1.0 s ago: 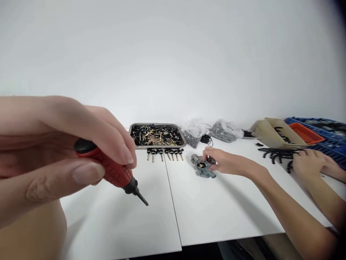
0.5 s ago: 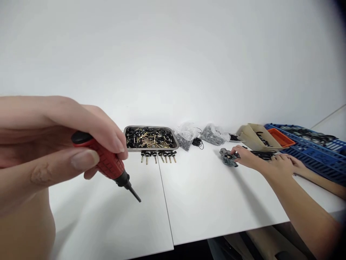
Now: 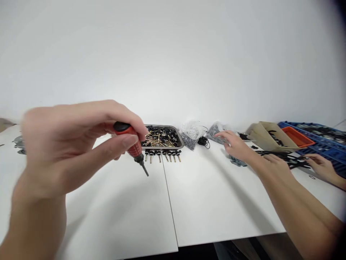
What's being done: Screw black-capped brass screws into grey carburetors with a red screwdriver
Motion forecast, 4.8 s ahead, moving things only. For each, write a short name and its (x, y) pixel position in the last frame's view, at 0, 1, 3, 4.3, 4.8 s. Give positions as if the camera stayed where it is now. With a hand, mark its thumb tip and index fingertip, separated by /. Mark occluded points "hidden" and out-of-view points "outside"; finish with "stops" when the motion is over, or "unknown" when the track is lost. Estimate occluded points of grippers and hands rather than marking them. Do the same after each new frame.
red screwdriver: hidden (154, 156) (137, 165) stops
grey carburetor: hidden (42, 140) (34, 151) (156, 186) (154, 187)
right hand: (226, 144)/(213, 138) (181, 154)/(174, 156) (180, 153)/(176, 158) (155, 190)/(157, 185) (157, 180)/(155, 177)

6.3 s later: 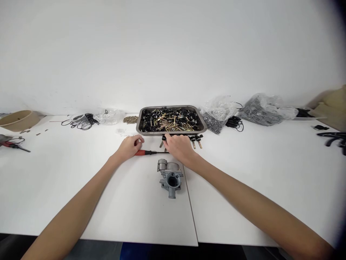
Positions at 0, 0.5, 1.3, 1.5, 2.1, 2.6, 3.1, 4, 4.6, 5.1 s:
grey carburetor: (171, 178) (171, 178) (171, 178) (171, 178) (169, 178) (171, 185) stops
black-capped brass screw: (163, 141) (162, 144) (156, 141) (153, 142) (149, 143) (144, 183) (150, 181) (168, 189) (167, 189) (165, 188)
left hand: (141, 143)/(143, 144) (140, 143)/(143, 144) (153, 144)/(155, 134) (153, 144)/(156, 137) (149, 144)/(146, 140) (143, 183)/(138, 188) (151, 180)/(145, 184) (165, 189)/(162, 196) (160, 191)/(157, 189) (152, 190)/(149, 186)
right hand: (167, 141)/(170, 143) (166, 142)/(167, 139) (157, 140)/(156, 136) (155, 141)/(153, 138) (162, 162)/(156, 165) (166, 162)/(163, 173) stops

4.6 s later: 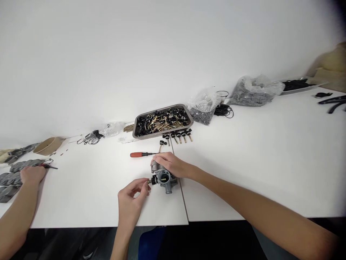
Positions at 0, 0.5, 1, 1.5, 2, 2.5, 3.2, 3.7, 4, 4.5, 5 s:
red screwdriver: (144, 155) (144, 155) (144, 155) (144, 155) (144, 155) (144, 155) (144, 155) (144, 155) (144, 155) (126, 144) (108, 138)
left hand: (148, 182)/(149, 181) (142, 182)/(142, 180) (142, 180)/(142, 181) (143, 181)/(144, 179) (146, 182)/(145, 180) (152, 180)/(153, 178) (150, 188)/(152, 178) (133, 151)/(135, 150) (146, 158)/(147, 152) (128, 143)/(129, 142) (111, 142)/(112, 138)
right hand: (153, 156)/(154, 168) (153, 157)/(154, 168) (153, 157)/(154, 168) (153, 157)/(155, 168) (154, 157)/(154, 168) (153, 157)/(154, 168) (153, 157)/(153, 168) (152, 158)/(151, 167) (152, 157)/(152, 166) (150, 157)/(151, 166) (155, 146)/(157, 150)

